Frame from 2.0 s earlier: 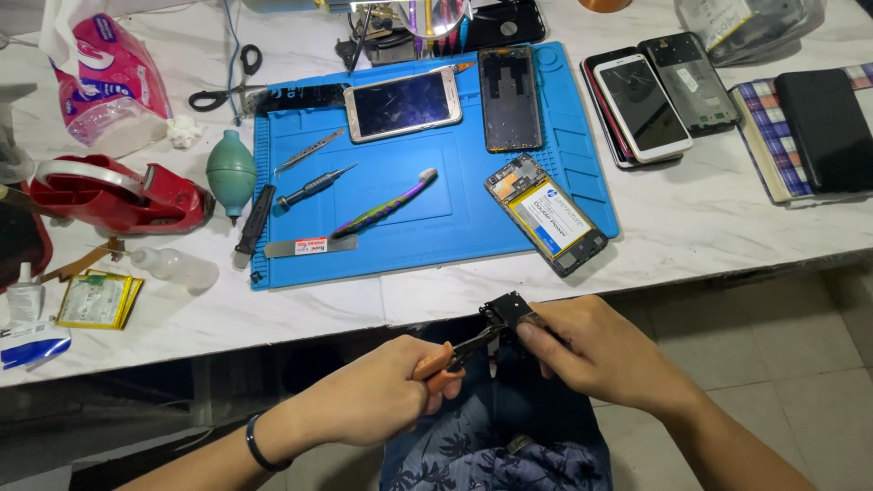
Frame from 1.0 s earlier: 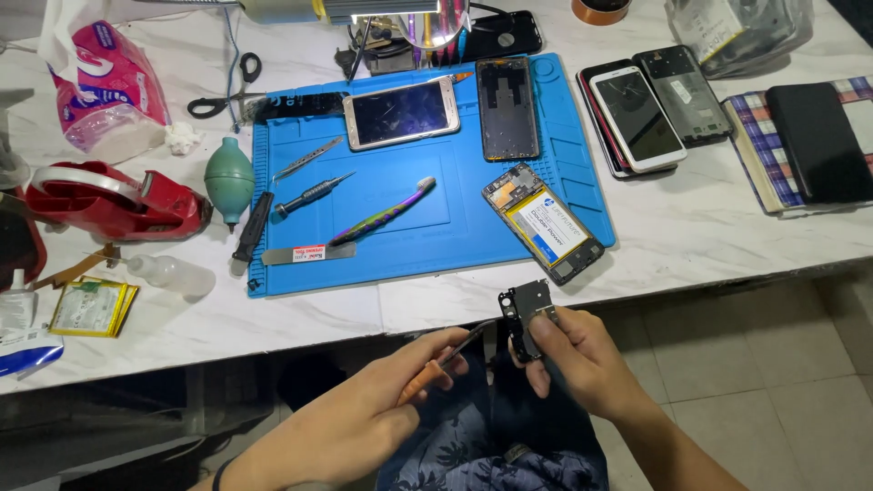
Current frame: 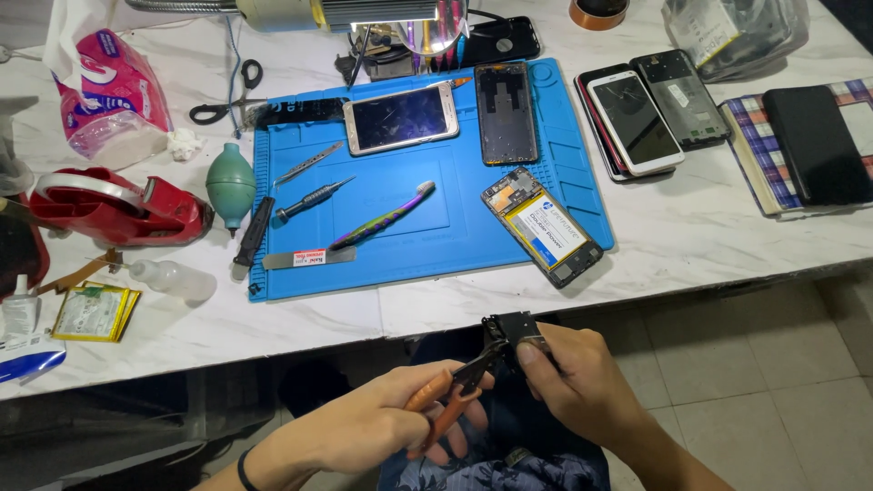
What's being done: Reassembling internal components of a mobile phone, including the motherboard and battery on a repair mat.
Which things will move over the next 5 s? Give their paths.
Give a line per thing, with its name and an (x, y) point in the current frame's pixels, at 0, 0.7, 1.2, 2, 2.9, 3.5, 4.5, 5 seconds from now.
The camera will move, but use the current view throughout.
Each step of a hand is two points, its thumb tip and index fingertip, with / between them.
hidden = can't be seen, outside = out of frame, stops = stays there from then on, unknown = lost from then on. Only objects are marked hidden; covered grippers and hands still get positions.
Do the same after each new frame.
orange-handled cutting pliers: (454, 386) (446, 387) (495, 410) (481, 379) (488, 395) (467, 375) (372, 277) (357, 270)
black motherboard cover plate: (516, 331) (510, 342) (501, 345) (496, 322) (530, 315) (527, 313) (529, 317) (513, 330)
left hand: (421, 432)/(493, 392) (399, 436)/(461, 421) (486, 478)/(523, 429) (454, 417)/(500, 409) (472, 457)/(516, 428) (465, 428)/(475, 397) (378, 296)/(375, 251) (442, 327)/(449, 317)
right hand: (525, 345)/(537, 389) (519, 351)/(537, 386) (504, 347)/(488, 331) (502, 329)/(465, 309) (558, 299)/(505, 282) (549, 294)/(512, 275) (551, 301)/(520, 281) (543, 320)/(497, 303)

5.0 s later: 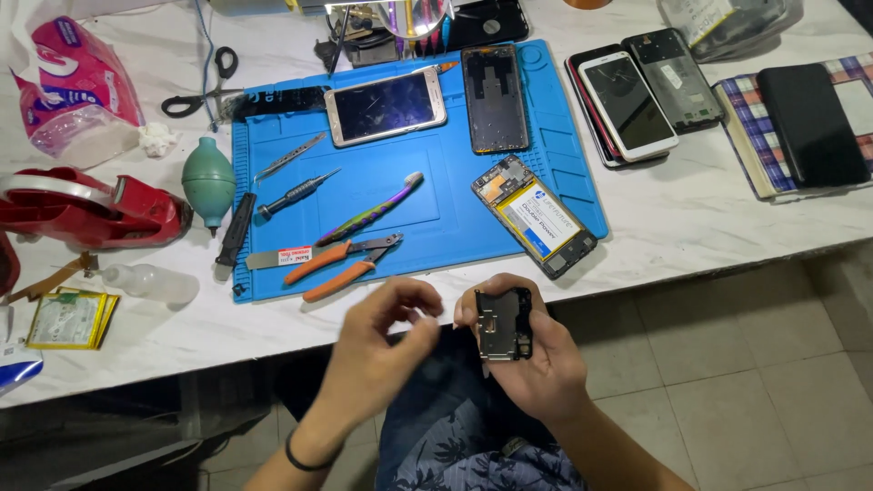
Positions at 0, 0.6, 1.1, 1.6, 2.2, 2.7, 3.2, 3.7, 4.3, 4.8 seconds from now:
black motherboard cover plate: (503, 323) (502, 321) (500, 322) (499, 302) (452, 230) (461, 159) (456, 163) (491, 171) (485, 156) (479, 156)
left hand: (431, 321)/(438, 311) (504, 335)/(463, 320) (504, 333)/(464, 314) (508, 337)/(483, 247) (475, 265)/(442, 178) (489, 189)/(448, 140) (481, 202)/(436, 149) (497, 221)/(453, 130) (484, 192)/(417, 119) (476, 189)/(398, 117)
right hand: (533, 312)/(486, 296) (528, 320)/(487, 292) (529, 312)/(489, 288) (525, 284)/(497, 239) (544, 259)/(539, 195) unknown

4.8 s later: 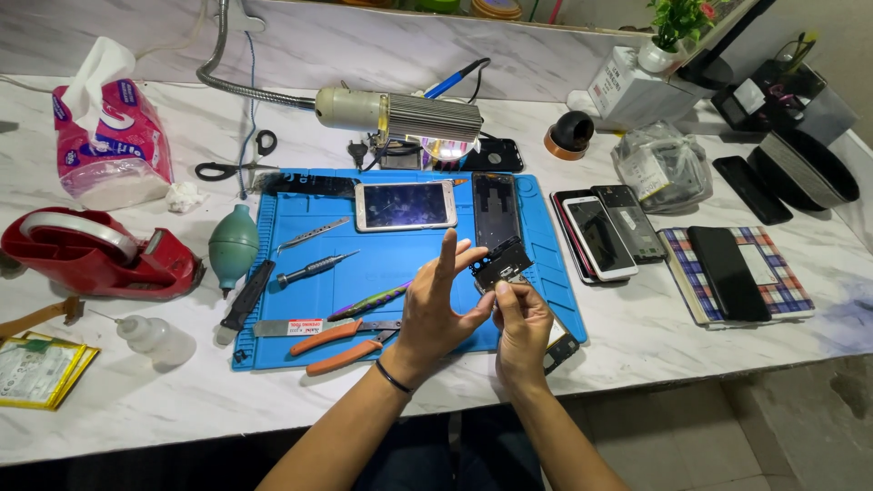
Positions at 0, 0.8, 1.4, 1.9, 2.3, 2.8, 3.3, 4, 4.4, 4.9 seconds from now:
black motherboard cover plate: (501, 265) (511, 279) (499, 263) (480, 244) (476, 243) (480, 246) (503, 269) (506, 278) stops
opened phone with exposed battery: (550, 334) (550, 334) (550, 334) (523, 313) (519, 313) (521, 308) (515, 322) stops
left hand: (495, 291)/(451, 228) (497, 301)/(459, 233) (488, 283)/(429, 222) (472, 272)/(394, 218) (470, 270)/(392, 217) (474, 273)/(409, 214) (486, 290)/(447, 219) (492, 298)/(454, 219) stops
right hand: (496, 280)/(489, 293) (524, 295)/(519, 254) (530, 295)/(571, 224) (503, 331)/(535, 289) (491, 324)/(520, 272) (511, 288)/(510, 281) (518, 299)/(514, 279) (521, 285)/(505, 275) stops

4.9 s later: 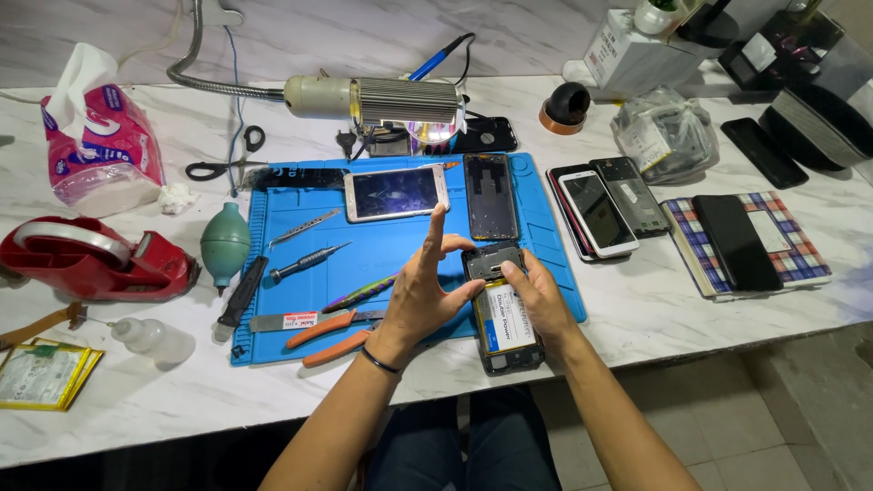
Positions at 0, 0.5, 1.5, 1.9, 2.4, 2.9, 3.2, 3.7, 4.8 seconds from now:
black motherboard cover plate: (494, 261) (494, 262) (498, 271) (496, 272) (497, 279) (505, 271) (503, 276) (499, 282) (504, 285)
opened phone with exposed battery: (503, 311) (503, 313) (501, 318) (499, 320) (497, 328) (501, 319) (503, 324) (500, 328) (510, 333)
left hand: (482, 281)/(437, 206) (478, 282)/(438, 206) (477, 275)/(481, 265) (480, 279)/(485, 268) (477, 282)/(483, 274) (480, 277)/(488, 266) (481, 283)/(487, 276) (472, 273)/(466, 246) (468, 262)/(474, 261)
right hand: (504, 265)/(492, 259) (506, 265)/(495, 264) (506, 266)/(492, 270) (505, 261)/(493, 274) (501, 270)/(487, 283) (506, 265)/(498, 288) (506, 269)/(495, 296) (504, 276)/(495, 308) (506, 281)/(500, 315)

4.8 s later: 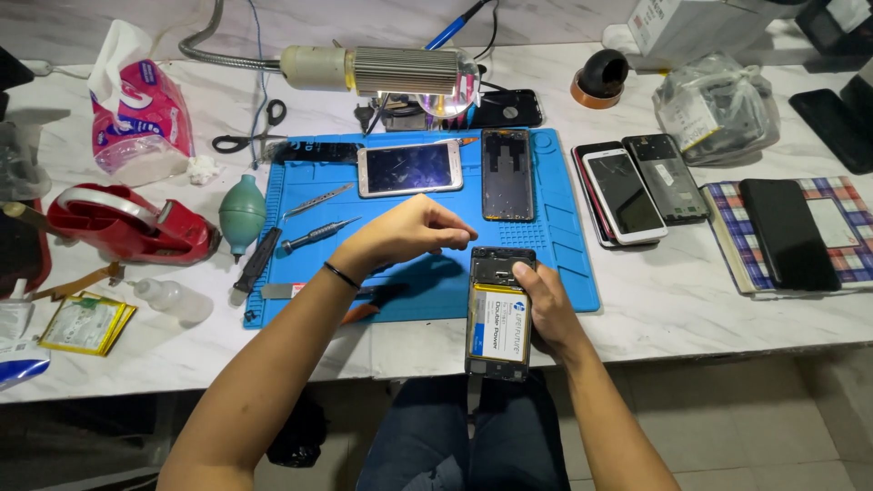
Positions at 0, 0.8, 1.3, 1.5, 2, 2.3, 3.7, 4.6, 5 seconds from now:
black motherboard cover plate: (502, 266) (503, 267) (499, 271) (503, 265) (503, 264) (502, 267) (508, 256) (531, 243) (515, 243)
opened phone with exposed battery: (501, 315) (502, 316) (500, 318) (501, 314) (500, 313) (500, 314) (497, 301) (513, 289) (497, 288)
left hand: (468, 241)/(476, 240) (480, 243)/(481, 242) (520, 253)/(525, 248) (517, 237)/(522, 232) (487, 248)/(495, 240) (499, 252)/(501, 249) (484, 250)/(484, 233) (349, 252)/(367, 228) (322, 233)/(321, 227)
right hand: (503, 262)/(496, 296) (506, 262)/(493, 295) (512, 265)/(491, 292) (511, 261)/(489, 289) (506, 255)/(495, 291) (507, 258)/(496, 293) (503, 253)/(490, 284) (531, 248)/(520, 257) (507, 244)/(498, 265)

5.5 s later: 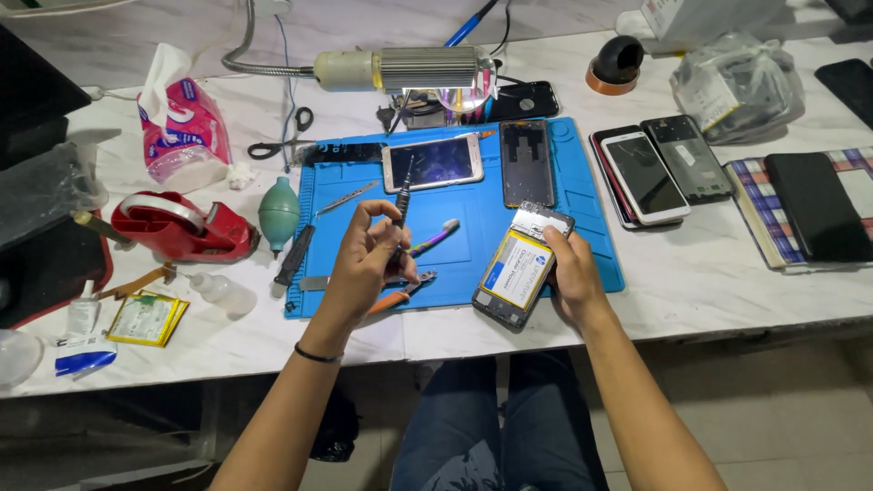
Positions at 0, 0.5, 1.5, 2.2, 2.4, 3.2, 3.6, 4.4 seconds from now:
black motherboard cover plate: (542, 224) (579, 217) (603, 216) (598, 218) (595, 220) (562, 248) (557, 253) (538, 265)
opened phone with exposed battery: (522, 266) (547, 249) (562, 238) (551, 245) (548, 248) (529, 264) (524, 270) (521, 266)
precision screwdriver: (402, 205) (345, 229) (471, 264) (503, 385) (507, 397) (518, 282) (511, 278) (492, 287)
left hand: (396, 230)/(400, 214) (371, 221)/(385, 233) (471, 274)/(472, 266) (477, 384)/(479, 382) (510, 390)/(487, 383) (534, 314)/(496, 282) (520, 313)/(493, 285) (520, 307)/(493, 265)
right hand: (541, 224)/(532, 240) (583, 219)/(571, 223) (607, 224)/(595, 213) (600, 230)/(575, 221) (597, 232)/(577, 220) (562, 248)/(548, 242) (563, 270)/(551, 266) (601, 271)/(593, 253)

